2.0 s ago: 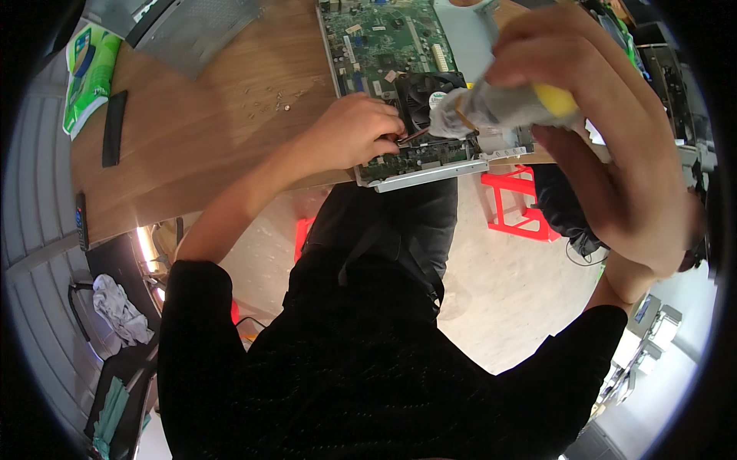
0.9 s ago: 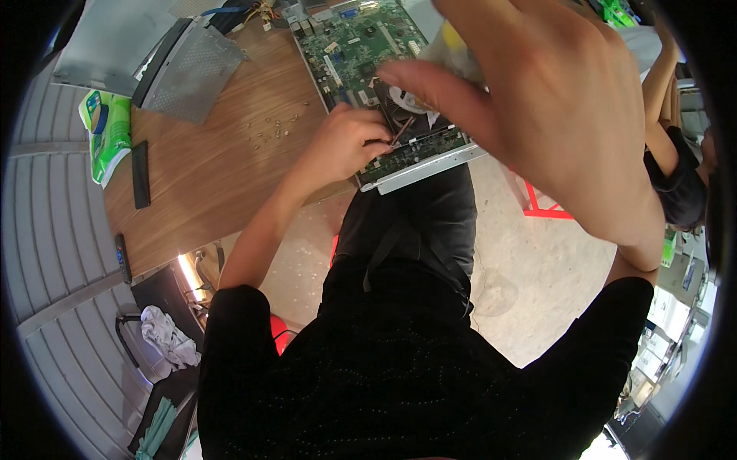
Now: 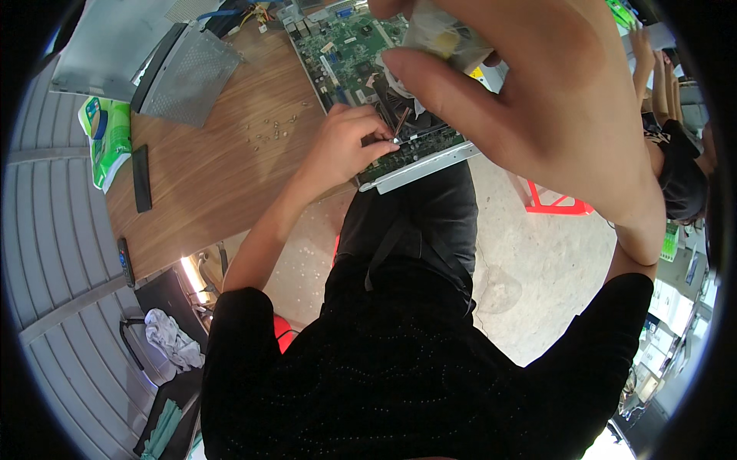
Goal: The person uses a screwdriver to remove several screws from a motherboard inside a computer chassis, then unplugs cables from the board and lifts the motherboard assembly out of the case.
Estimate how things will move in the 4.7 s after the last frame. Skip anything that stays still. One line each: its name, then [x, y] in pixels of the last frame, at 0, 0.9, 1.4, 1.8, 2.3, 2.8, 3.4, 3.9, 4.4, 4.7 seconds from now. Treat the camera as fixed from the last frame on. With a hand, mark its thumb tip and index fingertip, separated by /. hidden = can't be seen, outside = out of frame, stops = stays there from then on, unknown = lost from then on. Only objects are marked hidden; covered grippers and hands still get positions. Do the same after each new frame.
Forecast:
screwdriver with plastic-wrapped yellow handle: [428, 48] [565, 166] [521, 197] [513, 191] [515, 193] [513, 193] [514, 195] [512, 195] [512, 193] [521, 208]
left hand: [393, 147]/[384, 138] [391, 158]/[384, 145] [386, 152]/[375, 140] [374, 151]/[374, 139] [379, 148]/[372, 140] [381, 152]/[374, 142] [382, 146]/[379, 137] [356, 106]/[355, 98] [418, 120]/[425, 64] [403, 129]/[424, 71]
right hand: [436, 115]/[401, 58] [617, 140]/[620, 111] [551, 175]/[557, 153] [538, 169]/[544, 150] [538, 172]/[544, 153] [537, 172]/[542, 153] [536, 174]/[542, 156] [536, 173]/[542, 156] [536, 175]/[542, 154] [544, 197]/[549, 176]

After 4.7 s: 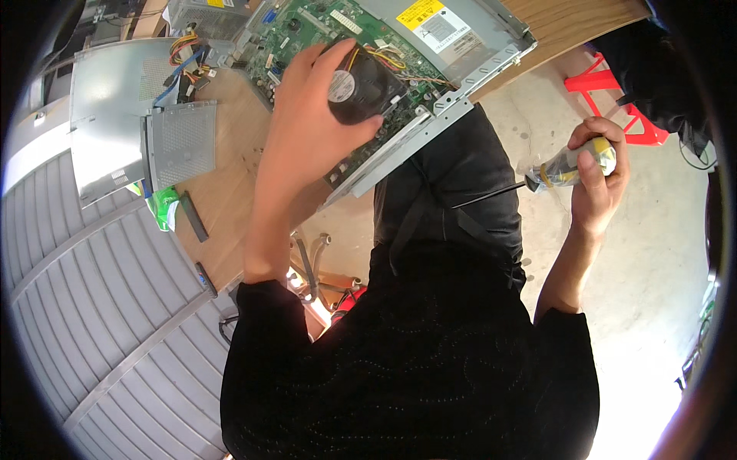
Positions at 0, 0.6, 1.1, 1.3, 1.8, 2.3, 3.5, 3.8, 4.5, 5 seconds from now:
screwdriver with plastic-wrapped yellow handle: [547, 176] [578, 168] [561, 154] [577, 152] [595, 75] [606, 72] [524, 41] [492, 33] [474, 33] [470, 37]
open computer chassis with motherboard and fan: [346, 37] [346, 37] [346, 37] [346, 37] [346, 37] [346, 37] [332, 56] [334, 58] [336, 57] [329, 52]
left hand: [366, 118]/[350, 46] [331, 162]/[315, 78] [342, 174]/[311, 93] [336, 178]/[301, 95] [293, 142]/[286, 124] [294, 159]/[297, 134] [347, 164]/[313, 91] [346, 144]/[327, 65] [332, 151]/[302, 84] [331, 143]/[285, 74]
right hand: [577, 157]/[582, 122] [641, 136]/[610, 91] [625, 139]/[600, 90] [641, 132]/[611, 76] [611, 7]/outside outside outside outside outside outside

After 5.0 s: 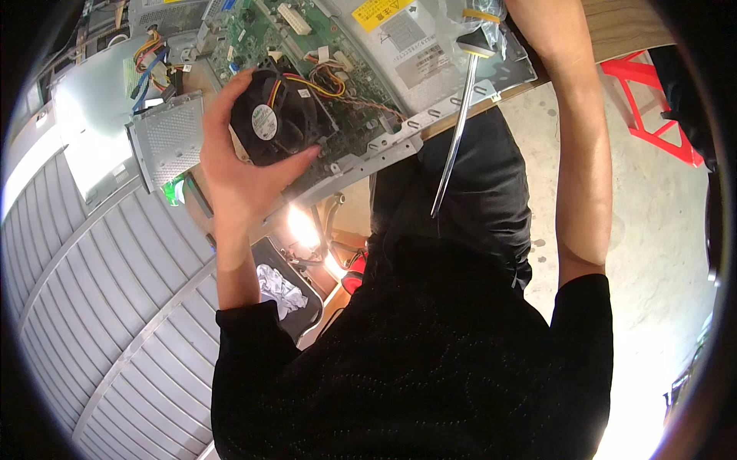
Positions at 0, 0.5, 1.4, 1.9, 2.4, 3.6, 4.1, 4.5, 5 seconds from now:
screwdriver with plastic-wrapped yellow handle: [480, 21] [486, 15] [540, 9] [436, 41] [411, 50] [290, 68] [284, 51] [330, 40] [322, 19]
open computer chassis with motherboard and fan: [302, 39] [301, 25] outside [290, 41] stops
left hand: [309, 148]/[245, 80] [316, 125]/[247, 51] [282, 157]/[254, 125] [269, 129]/[253, 110] [304, 120]/[267, 91] [304, 124]/[288, 105] [306, 123]/[288, 101] [274, 116]/[265, 98] [260, 115]/[266, 106]
right hand: outside outside outside [347, 5]/outside [357, 53]/[381, 32] [283, 105]/[305, 62] [292, 89]/[294, 43] [331, 74]/[325, 31] [335, 32]/[307, 35]

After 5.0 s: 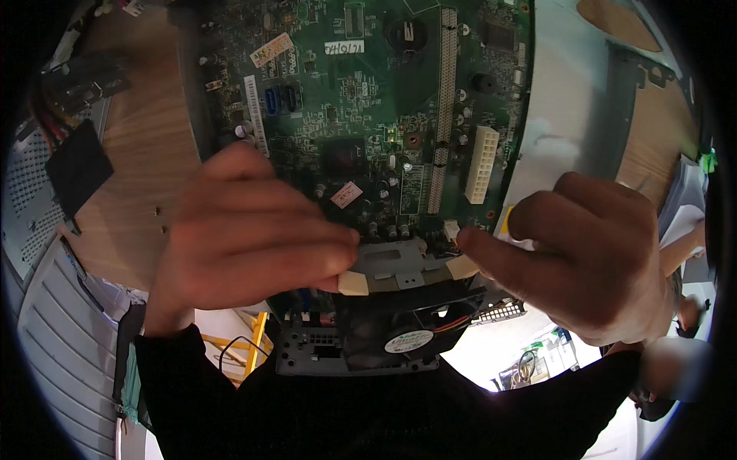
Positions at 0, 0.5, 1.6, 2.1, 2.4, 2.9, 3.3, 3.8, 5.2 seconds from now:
screwdriver with plastic-wrapped yellow handle: [508, 228] hidden [513, 286] [513, 290] [538, 288] [576, 275] [570, 271] [567, 266] [532, 321]
left hand: [345, 284]/[341, 255] [349, 284]/[343, 253] [360, 362]/[346, 264] [363, 359]/[336, 266] [349, 328]/[320, 250] [368, 349]/[415, 297] [365, 317]/[448, 274] [358, 314]/[429, 272] [363, 272]/[382, 231]
right hand: [505, 262]/[487, 235] [491, 269]/[483, 235] [476, 335]/[481, 252] [467, 330]/[476, 247] [492, 308]/[508, 213] [573, 244]/[585, 236] [567, 237]/[583, 229] [562, 236]/[577, 223] [505, 319]/[543, 283]

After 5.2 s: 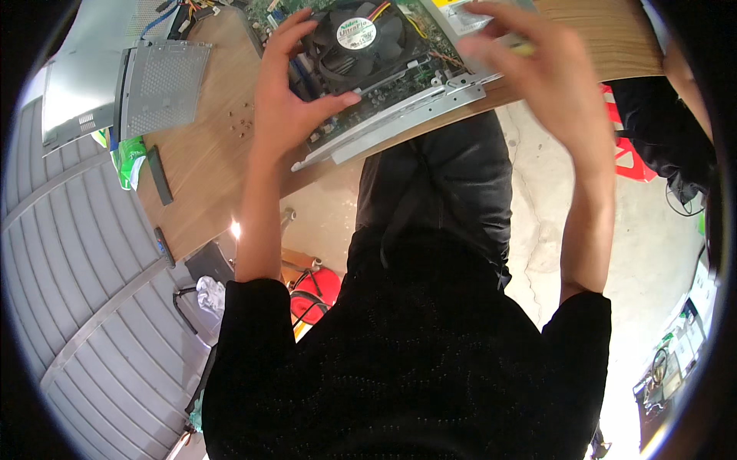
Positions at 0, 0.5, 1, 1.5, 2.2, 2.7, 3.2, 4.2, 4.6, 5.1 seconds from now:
screwdriver with plastic-wrapped yellow handle: [524, 52] [509, 100] [504, 83] [504, 75] [502, 83] [491, 82] [626, 107] [562, 131] [559, 116] [566, 130]
left hand: [357, 99]/[313, 23] [355, 97]/[300, 18] [332, 96]/[305, 49] [314, 91]/[311, 56] [361, 104]/[313, 46] [370, 78]/outside [343, 109]/[326, 2] [336, 150]/[277, 41] [256, 96]/[229, 72] [261, 111]/[247, 84]
right hand: [464, 41]/[469, 5] [402, 45]/[421, 33] [409, 27]/[419, 34] [425, 21]/[427, 27] [428, 26]/[431, 33] [380, 41]/[403, 55] unknown

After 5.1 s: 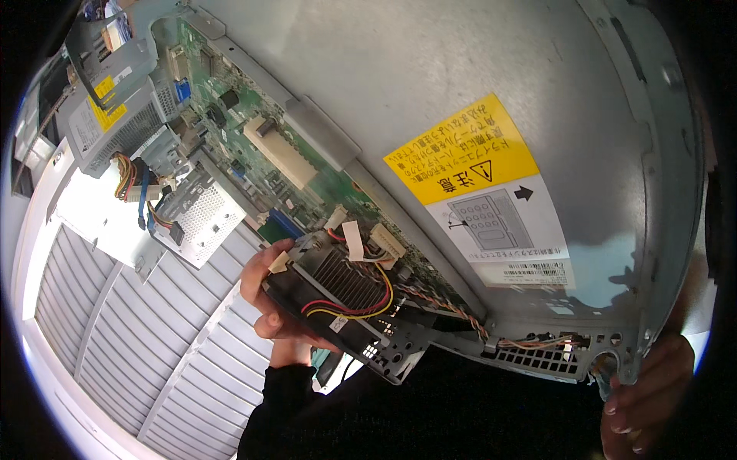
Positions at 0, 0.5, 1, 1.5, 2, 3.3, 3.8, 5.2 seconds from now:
screwdriver with plastic-wrapped yellow handle: [605, 373] [605, 372] [621, 378] [651, 379] [655, 393] [682, 356] [678, 282] [662, 269]
left hand: [285, 326]/[263, 256] [292, 324]/[262, 257] [307, 343]/[263, 261] [330, 312]/[311, 255] [323, 328]/[314, 260] [312, 269]/[301, 262] [294, 219]/[261, 203] [341, 263]/[290, 258]

